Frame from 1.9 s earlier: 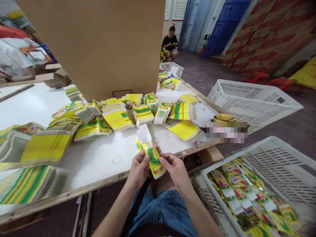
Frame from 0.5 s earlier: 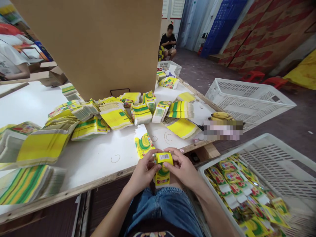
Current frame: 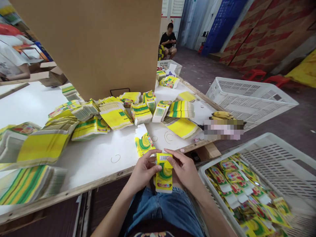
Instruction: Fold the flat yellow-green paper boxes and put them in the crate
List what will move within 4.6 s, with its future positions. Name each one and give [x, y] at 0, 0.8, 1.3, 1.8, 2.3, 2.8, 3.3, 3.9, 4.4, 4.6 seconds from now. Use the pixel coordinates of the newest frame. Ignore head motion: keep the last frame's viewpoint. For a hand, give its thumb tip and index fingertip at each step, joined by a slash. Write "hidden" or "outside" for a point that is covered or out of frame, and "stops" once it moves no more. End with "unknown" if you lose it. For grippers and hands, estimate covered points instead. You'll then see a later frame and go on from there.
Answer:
yellow-green paper box: [144, 143] [147, 145] [154, 155] [156, 155] [160, 174] [160, 168] [164, 169] hidden hidden hidden
yellow-green paper box: hidden hidden hidden hidden [143, 142] [143, 142] [143, 142] [146, 145] [156, 154] [155, 157]
left hand: [165, 167]/[163, 153] [152, 159]/[151, 148] [151, 154]/[155, 146] [154, 153]/[147, 143] [157, 168]/[155, 152] [160, 166]/[159, 149] [164, 167]/[162, 150] [153, 160]/[154, 149] [152, 153]/[156, 148] [151, 154]/[155, 149]
right hand: [166, 158]/[163, 151] [157, 145]/[157, 139] [160, 154]/[158, 151] [159, 157]/[161, 155] [166, 155]/[164, 157] [166, 158]/[164, 151] [165, 158]/[163, 151] [161, 147]/[161, 141] [163, 153]/[162, 150] [161, 155]/[160, 154]

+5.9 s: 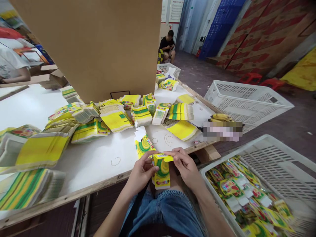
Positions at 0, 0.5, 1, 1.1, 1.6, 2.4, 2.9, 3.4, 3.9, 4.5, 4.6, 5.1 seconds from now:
yellow-green paper box: [161, 170] [163, 172] [168, 173] [173, 173] hidden hidden hidden hidden hidden hidden hidden hidden
yellow-green paper box: [144, 145] [144, 145] [144, 145] [144, 145] [146, 148] [156, 161] [160, 162] [163, 176] [165, 171] [166, 172] [165, 171] [170, 174]
left hand: [160, 168]/[159, 153] [161, 168]/[161, 153] [170, 170]/[167, 155] [167, 167]/[166, 153] [154, 162]/[155, 150] [155, 157]/[157, 150] [158, 159]/[152, 145] [162, 170]/[158, 153] [165, 168]/[163, 153] [165, 168]/[165, 153] [165, 168]/[165, 153] [171, 169]/[167, 156]
right hand: [170, 158]/[165, 156] [164, 164]/[164, 154] [171, 159]/[170, 157] [182, 159]/[180, 156] [160, 151]/[160, 145] [161, 158]/[159, 156] [164, 161]/[166, 149] [168, 160]/[167, 164] [169, 162]/[167, 155] [168, 164]/[166, 154] [168, 163]/[167, 154] [172, 159]/[169, 155]

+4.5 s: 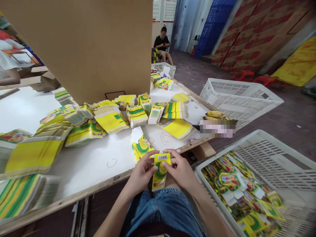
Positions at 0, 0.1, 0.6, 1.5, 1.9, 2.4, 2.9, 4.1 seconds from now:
yellow-green paper box: [142, 146] [142, 146] [142, 146] [145, 149] [153, 157] [156, 158] [158, 163] [161, 170]
left hand: [160, 167]/[160, 152] [160, 167]/[160, 152] [166, 168]/[162, 155] [149, 159]/[148, 148] [150, 155]/[155, 148] [153, 154]/[150, 148] [155, 161]/[151, 146] [159, 167]/[156, 151]
right hand: [164, 163]/[162, 153] [164, 162]/[162, 153] [167, 158]/[164, 154] [156, 146]/[156, 142] [160, 155]/[158, 154] [160, 157]/[160, 160] [162, 160]/[163, 145] [161, 163]/[160, 152]

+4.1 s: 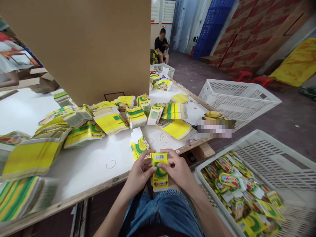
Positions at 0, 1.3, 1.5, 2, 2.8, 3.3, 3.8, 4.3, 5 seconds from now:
yellow-green paper box: [160, 171] [228, 186] stops
yellow-green paper box: [140, 146] [143, 148] [146, 147] [152, 159] [163, 164] [171, 179] [169, 175] [171, 176] hidden
left hand: [158, 168]/[155, 153] [152, 163]/[153, 152] [147, 157]/[142, 146] [150, 163]/[155, 151] [161, 163]/[153, 145] [168, 174]/[162, 153] [168, 171]/[168, 157] [171, 172]/[168, 157] [154, 163]/[152, 150]
right hand: [160, 164]/[160, 153] [157, 150]/[157, 144] [158, 148]/[157, 143] [160, 158]/[158, 157] [166, 165]/[169, 151] [176, 162]/[173, 158] [173, 167]/[173, 157] [174, 162]/[171, 157] [155, 152]/[154, 144]

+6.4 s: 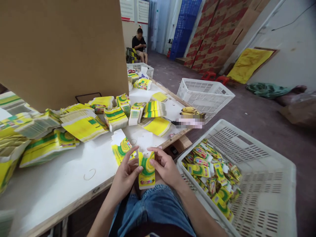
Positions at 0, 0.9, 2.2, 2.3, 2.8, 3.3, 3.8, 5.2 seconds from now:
yellow-green paper box: [146, 169] [153, 171] hidden hidden hidden hidden hidden hidden
yellow-green paper box: [121, 149] [121, 149] [125, 150] [126, 150] [134, 159] [140, 159] [148, 177] [159, 168]
left hand: [143, 166]/[139, 148] [149, 168]/[148, 155] [134, 163]/[132, 151] [131, 161]/[129, 150] [131, 157]/[137, 151] [139, 158]/[130, 147] [145, 171]/[141, 157] [158, 166]/[152, 152]
right hand: [150, 160]/[148, 150] [154, 164]/[151, 155] [138, 152]/[137, 146] [138, 150]/[137, 144] [142, 158]/[141, 157] [144, 162]/[146, 156] [151, 158]/[150, 164] [161, 159]/[158, 151]

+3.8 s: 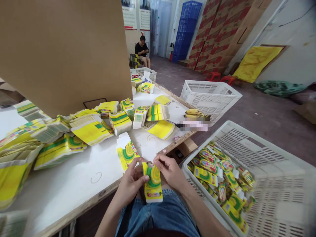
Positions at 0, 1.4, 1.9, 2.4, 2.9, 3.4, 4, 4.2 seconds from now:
yellow-green paper box: [153, 181] [163, 172] hidden hidden hidden hidden hidden hidden
yellow-green paper box: [127, 153] [127, 153] [128, 153] [135, 156] [134, 163] [140, 161] [144, 175] [144, 172]
left hand: [150, 175]/[146, 161] [162, 170]/[156, 156] [135, 163]/[133, 154] [124, 160]/[120, 152] [131, 162]/[140, 156] [138, 161]/[130, 150] [143, 172]/[141, 154] [145, 170]/[144, 156]
right hand: [155, 161]/[154, 168] [166, 163]/[162, 155] [150, 156]/[149, 150] [146, 152]/[146, 150] [144, 159]/[143, 158] [146, 163]/[147, 154] [152, 160]/[150, 157] [157, 155]/[154, 151]

